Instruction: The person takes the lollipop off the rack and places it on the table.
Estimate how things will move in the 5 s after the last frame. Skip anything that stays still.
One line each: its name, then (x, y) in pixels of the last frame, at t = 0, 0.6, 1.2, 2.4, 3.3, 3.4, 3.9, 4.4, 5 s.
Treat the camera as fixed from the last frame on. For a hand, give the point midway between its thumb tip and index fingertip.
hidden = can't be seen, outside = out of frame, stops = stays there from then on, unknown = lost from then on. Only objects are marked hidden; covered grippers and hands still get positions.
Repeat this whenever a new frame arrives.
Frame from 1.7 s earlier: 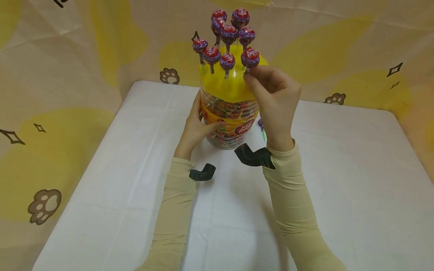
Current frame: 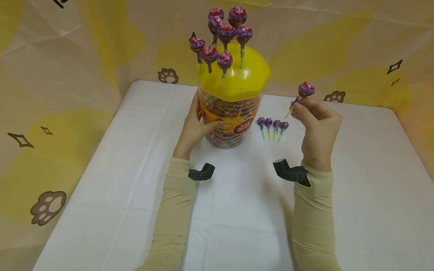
purple lollipop with yellow stick: (302, 95) (307, 103) (300, 116) (292, 130) stops
right hand: (294, 101) (301, 109) (294, 122) (289, 133) (290, 135) (290, 135) (291, 126) (288, 102) (263, 77)

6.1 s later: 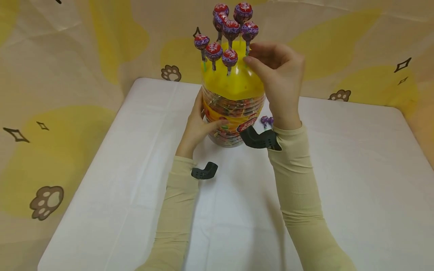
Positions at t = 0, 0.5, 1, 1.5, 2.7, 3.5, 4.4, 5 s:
purple lollipop with green stick: (249, 38) (249, 38) (251, 34) (260, 31) (312, 81) (317, 112) (306, 131) (305, 132)
right hand: (246, 51) (246, 50) (249, 45) (254, 43) (302, 89) (310, 117) (302, 135) (302, 136)

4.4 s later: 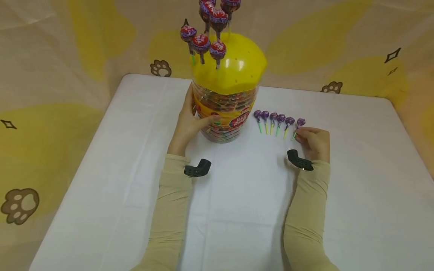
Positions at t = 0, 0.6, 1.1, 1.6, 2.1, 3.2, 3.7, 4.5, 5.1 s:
right hand: (295, 129) (295, 130) (295, 131) (302, 128) (299, 126) (276, 79) (257, 54) (233, 24) unknown

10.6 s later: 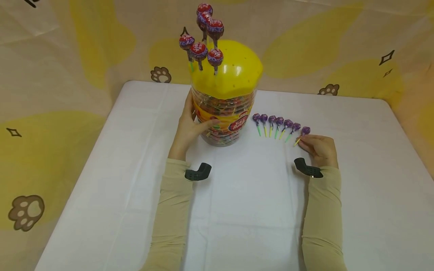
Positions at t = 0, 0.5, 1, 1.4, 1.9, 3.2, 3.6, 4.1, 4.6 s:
right hand: (300, 137) (299, 136) (299, 137) (300, 138) (302, 128) (269, 98) (248, 88) (228, 75) (217, 72)

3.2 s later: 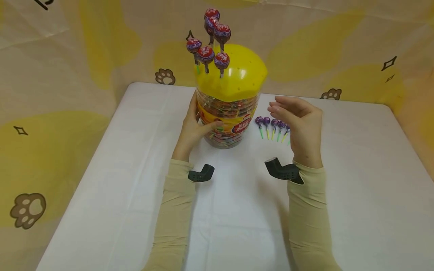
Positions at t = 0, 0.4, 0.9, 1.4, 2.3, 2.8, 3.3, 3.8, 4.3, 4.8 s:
purple lollipop with yellow stick: (222, 64) (222, 64) (222, 64) (222, 64) (222, 66) (224, 63) (232, 60) (240, 64) (253, 75) (271, 84)
right hand: (273, 101) (253, 90) (233, 78) (223, 75) (219, 72) (220, 70) (225, 70) (231, 75) (245, 83) (262, 91)

